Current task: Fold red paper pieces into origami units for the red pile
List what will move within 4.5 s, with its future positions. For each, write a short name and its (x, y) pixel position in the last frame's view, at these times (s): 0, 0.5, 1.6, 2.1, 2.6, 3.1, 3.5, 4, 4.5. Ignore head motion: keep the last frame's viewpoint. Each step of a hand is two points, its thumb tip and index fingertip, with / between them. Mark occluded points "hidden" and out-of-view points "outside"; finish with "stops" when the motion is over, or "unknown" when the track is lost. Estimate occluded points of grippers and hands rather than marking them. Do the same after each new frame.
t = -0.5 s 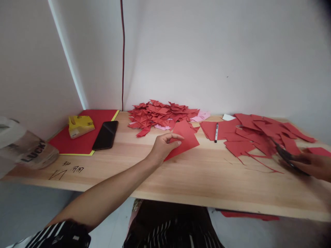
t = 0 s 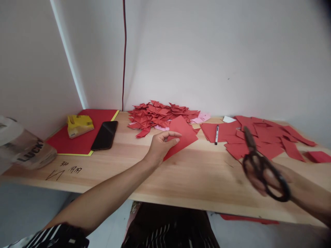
red paper sheet folded into a triangle: (182, 135) (166, 121) (174, 128) (175, 128) (177, 131) (177, 131) (177, 132) (181, 137) (182, 138)
black scissors: hidden (201, 149) (197, 152) stops
left hand: (179, 140)/(180, 136) (167, 127)/(166, 122) (173, 134)/(173, 130) (174, 134)/(173, 129) (178, 137)/(177, 132) (178, 137)/(177, 132) (178, 137)/(177, 132) (183, 142)/(183, 137) (183, 143)/(183, 137)

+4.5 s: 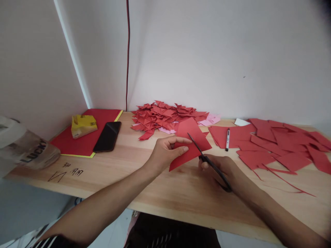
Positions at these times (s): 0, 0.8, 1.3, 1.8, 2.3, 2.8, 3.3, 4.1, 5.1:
red paper sheet folded into a triangle: (189, 143) (188, 148) (188, 149) (190, 155) (191, 155) (191, 157) (192, 160) (168, 139) (183, 145)
black scissors: (208, 162) (209, 163) (208, 162) (209, 162) (209, 162) (209, 162) (210, 161) (201, 154) (270, 157)
red paper offcut strip: hidden hidden hidden (201, 138) (200, 137) (201, 138) (203, 140) (190, 154) (252, 158)
left hand: (190, 149)/(190, 142) (192, 152)/(193, 145) (192, 152)/(193, 145) (196, 157)/(198, 151) (197, 157)/(198, 151) (197, 160)/(200, 153) (199, 162)/(202, 155) (170, 130)/(170, 125) (186, 144)/(175, 140)
right hand: (201, 160)/(202, 171) (200, 164)/(208, 175) (199, 164)/(207, 175) unknown

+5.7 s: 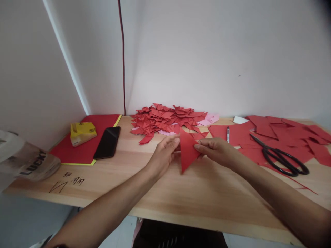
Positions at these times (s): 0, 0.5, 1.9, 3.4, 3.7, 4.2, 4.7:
left hand: (184, 141)/(182, 141) (184, 143)/(184, 149) (195, 154)/(196, 153) (193, 152)/(189, 159) (192, 153)/(188, 160) (196, 156)/(191, 161) (191, 152)/(186, 161)
right hand: (193, 146)/(195, 156) (203, 144)/(194, 140) (198, 146)/(201, 153) (195, 148)/(199, 156) (193, 150)/(197, 158) (190, 154)/(194, 159) (192, 150)/(195, 158)

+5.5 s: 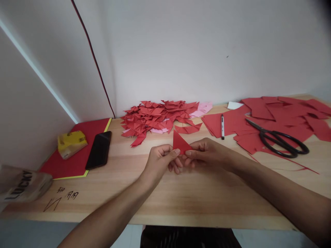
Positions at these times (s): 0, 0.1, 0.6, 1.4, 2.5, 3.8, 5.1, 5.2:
red paper sheet folded into a triangle: (180, 143) (180, 144) (176, 142) (188, 150) (185, 156) (176, 153) (183, 160) (183, 159)
left hand: (182, 150)/(177, 160) (181, 150)/(176, 160) (178, 146)/(175, 155) (189, 162)/(180, 169) (183, 151)/(182, 161) (175, 146)/(174, 153) (185, 151)/(184, 154) (185, 152)/(184, 154)
right hand: (184, 155)/(185, 163) (186, 156)/(187, 163) (192, 152)/(192, 160) (184, 161)/(186, 157) (188, 141)/(192, 147) (194, 150)/(198, 156) (185, 146)/(196, 155) (186, 147)/(194, 155)

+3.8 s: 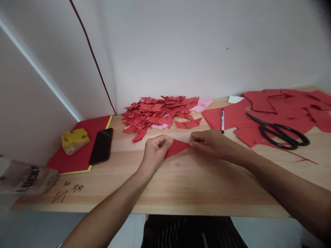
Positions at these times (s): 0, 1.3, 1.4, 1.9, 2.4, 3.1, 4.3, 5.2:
red paper sheet folded into a triangle: (176, 147) (182, 153) (182, 153) (186, 155) (190, 145) (189, 152) (184, 152) (191, 155)
left hand: (174, 140)/(173, 147) (184, 144)/(183, 148) (184, 145)/(183, 148) (184, 147)/(183, 155) (183, 144)/(177, 160) (184, 147)/(183, 157) (183, 142)/(180, 150) (188, 146)/(184, 153)
right hand: (193, 143)/(197, 149) (185, 140)/(195, 148) (185, 140)/(193, 148) (186, 141)/(193, 148) (190, 132)/(200, 140) (186, 139)/(194, 146) (184, 139)/(197, 146) (185, 140)/(191, 147)

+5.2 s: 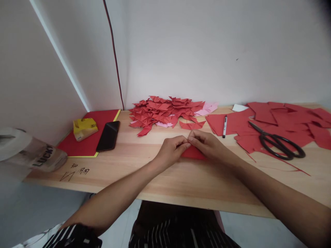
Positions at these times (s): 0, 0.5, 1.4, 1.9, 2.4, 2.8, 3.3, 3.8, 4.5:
red paper sheet folded into a triangle: (192, 153) (194, 141) (183, 143) (180, 135) (179, 134) (182, 135) (183, 135) (178, 137) (173, 138)
left hand: (190, 144)/(186, 150) (186, 143)/(182, 151) (181, 137)/(177, 145) (176, 130)/(176, 136) (175, 128)/(175, 136) (178, 131)/(180, 136) (183, 145)/(177, 120) (176, 137)/(177, 126) (172, 140)/(175, 129)
right hand: (188, 138)/(193, 146) (195, 128)/(200, 136) (180, 130)/(190, 139) (186, 126)/(190, 137) (190, 125)/(190, 135) (185, 132)/(185, 134) (187, 135)/(188, 137) (185, 132)/(184, 124) (182, 144)/(176, 148)

